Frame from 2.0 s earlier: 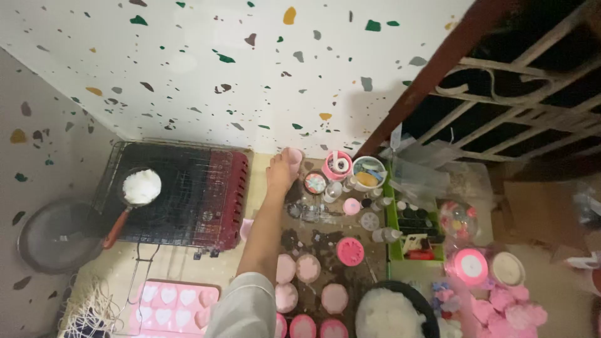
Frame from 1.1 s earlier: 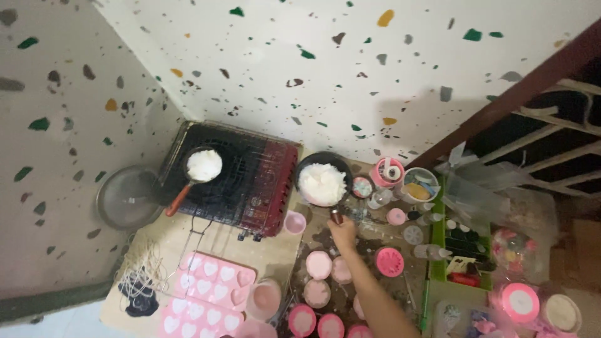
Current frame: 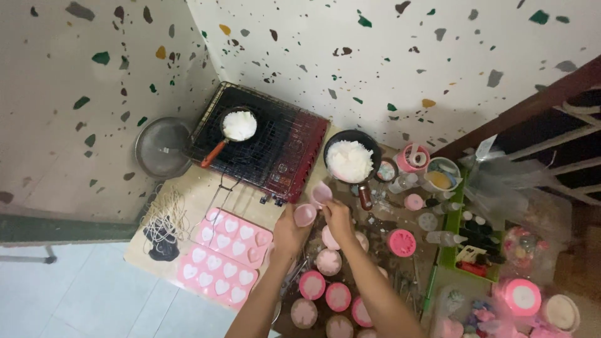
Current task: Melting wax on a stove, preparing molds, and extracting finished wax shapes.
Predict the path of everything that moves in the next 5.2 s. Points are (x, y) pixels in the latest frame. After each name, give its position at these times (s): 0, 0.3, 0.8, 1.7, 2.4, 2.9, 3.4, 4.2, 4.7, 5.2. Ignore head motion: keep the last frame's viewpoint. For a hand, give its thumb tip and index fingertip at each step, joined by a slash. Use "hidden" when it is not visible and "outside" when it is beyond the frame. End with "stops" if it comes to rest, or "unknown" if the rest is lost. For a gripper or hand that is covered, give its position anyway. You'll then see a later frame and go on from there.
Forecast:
small pink pouring cup: (304, 215) (324, 212) (338, 208) stops
small pink pouring cup: (322, 193) (352, 212) (360, 210) stops
small wax saucepan with orange handle: (239, 126) (239, 126) (239, 126) (239, 126) (233, 131) (235, 129) (251, 127) (250, 125) (247, 123) (242, 124)
left hand: (312, 218)/(298, 208) (328, 219)/(318, 206) (320, 225)/(311, 204) (143, 256)/(145, 248) (207, 161)/(204, 165) (188, 171)/(186, 168) (220, 159)/(215, 163) (219, 157)/(214, 162) (203, 163)/(199, 161) (149, 271)/(154, 267)
right hand: (323, 208)/(321, 203) (354, 223)/(354, 216) (345, 231)/(348, 225) (294, 204)/(292, 206) (251, 271)/(278, 244) (290, 201)/(282, 202) (281, 199)/(295, 198) (305, 199)/(296, 203) (301, 207)/(299, 207) (289, 276)/(309, 271)

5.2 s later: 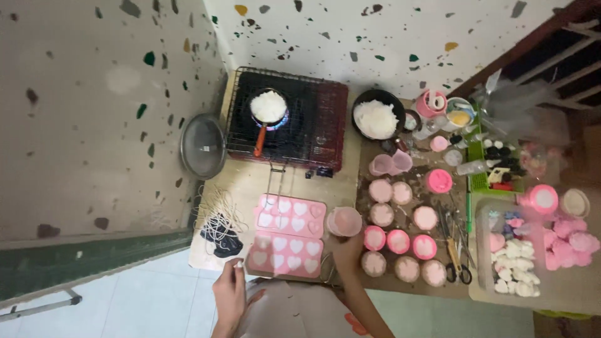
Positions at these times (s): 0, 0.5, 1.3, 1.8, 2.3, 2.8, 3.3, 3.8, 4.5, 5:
clear measuring cup with pink residue: (344, 223) (353, 208) (354, 201) stops
pink heart mold, fully filled: (285, 255) (285, 255) (294, 261) (287, 259) (297, 253) (295, 261) (300, 260) stops
pink heart mold with two empty cavities: (290, 216) (290, 216) (290, 216) (290, 216) (290, 216) (290, 216) (299, 224) (308, 220) stops
black-handled scissors: (455, 260) (455, 260) (455, 260) (455, 260) (455, 260) (455, 260) (455, 260) (455, 260) (476, 275) (480, 298)
left hand: (239, 265)/(241, 261) (230, 284)/(231, 278) (266, 256)/(258, 245) (262, 272)/(258, 264) (245, 254)/(242, 256) (257, 243)/(252, 235) (267, 240)/(266, 231) (263, 240)/(261, 231) (261, 274)/(255, 266) (251, 323)/(247, 322)
right hand: (356, 239)/(372, 229) (336, 214)/(359, 200) (327, 246)/(331, 246) (317, 256)/(319, 250) (328, 244)/(330, 243) (321, 240)/(326, 237) (331, 235)/(332, 233) (347, 288)/(353, 288) (458, 281)/(472, 283) (462, 299)/(477, 309)

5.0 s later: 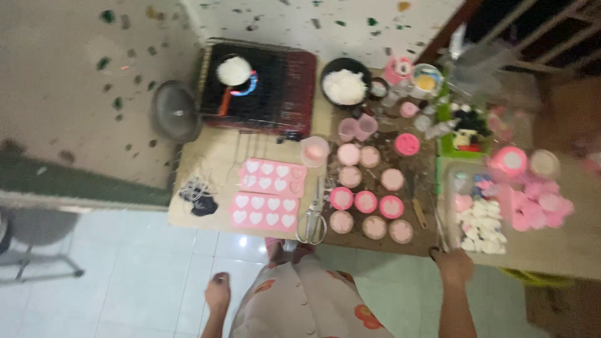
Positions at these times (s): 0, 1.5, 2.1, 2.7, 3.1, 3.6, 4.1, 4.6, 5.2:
black-handled scissors: (441, 242) (294, 188) hidden hidden hidden hidden (281, 159) stops
crumpled black wrapper: (199, 198) (222, 167) (539, 218) (600, 266) outside outside hidden hidden hidden
left hand: (227, 272)/(224, 273) (196, 159)/(200, 155) (555, 211)/(553, 209) outside outside outside outside (495, 217)/(482, 202) (272, 217)/(286, 223)
right hand: (430, 250)/(444, 260) (299, 200)/(301, 191) (576, 238)/(575, 226) outside outside outside unknown

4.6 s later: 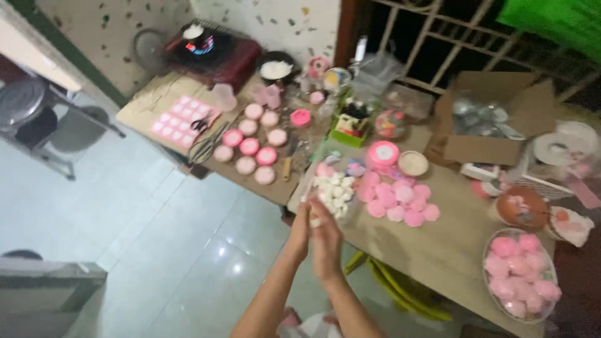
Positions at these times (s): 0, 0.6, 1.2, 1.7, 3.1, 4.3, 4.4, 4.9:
black-handled scissors: (201, 123) (201, 123) (217, 94) (219, 113) (159, 78) (210, 132) (209, 144) (362, 266)
large silver scissors: (206, 146) (206, 146) (206, 146) (206, 146) (206, 146) (222, 128) (219, 139) (378, 259)
piece of wick string: hidden hidden hidden hidden (146, 62) (158, 80) (170, 87) hidden
left hand: (314, 207)/(320, 197) (135, 114)/(138, 121) (138, 77)/(139, 73) (145, 72)/(146, 71) (139, 53)/(146, 52) (156, 77)/(159, 81) (167, 85)/(171, 88) unknown
right hand: (317, 221)/(312, 201) (229, 131)/(230, 130) (210, 95)/(219, 101) (209, 110)/(216, 118) (143, 72)/(149, 71) (204, 128)/(216, 130) (202, 139)/(214, 140) (355, 254)/(364, 260)

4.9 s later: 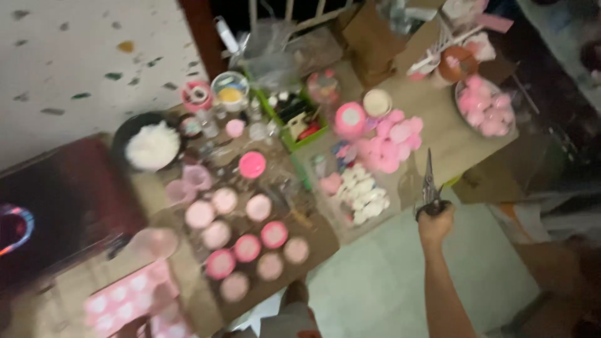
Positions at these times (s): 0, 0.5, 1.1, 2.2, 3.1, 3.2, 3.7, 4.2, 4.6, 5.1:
black-handled scissors: (435, 207) (448, 152) (421, 168) outside outside outside outside outside outside outside
large silver scissors: (429, 188) (441, 142) stops
piece of wick string: hidden hidden hidden outside outside outside (205, 326) outside outside outside
right hand: (427, 208)/(438, 204) (443, 156)/(455, 148) (415, 170)/(426, 164) outside outside outside outside outside outside outside

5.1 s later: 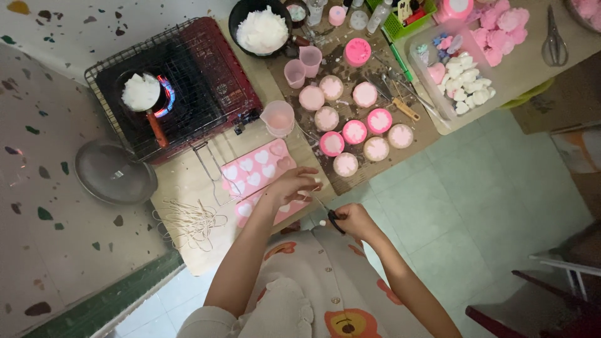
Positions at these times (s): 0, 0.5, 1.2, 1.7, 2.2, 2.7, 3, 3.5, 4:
black-handled scissors: (332, 216) (332, 217) (341, 219) (340, 221) (345, 213) (340, 218) (329, 211) (327, 207) (327, 207)
left hand: (313, 180)/(317, 172) (307, 196)/(319, 190) (306, 192)/(318, 181) (309, 181)/(310, 169) (304, 196)/(305, 192) (308, 197)/(309, 194) (305, 182)/(304, 178) (306, 183)/(308, 181) (308, 186)/(309, 183)
right hand: (329, 221)/(341, 226) (325, 222)/(339, 230) (334, 220)/(344, 230) (333, 225)/(346, 228) (338, 216)/(347, 225) (333, 222)/(344, 230) (323, 218)/(335, 221) (320, 209)/(327, 217) (320, 211)/(329, 217)

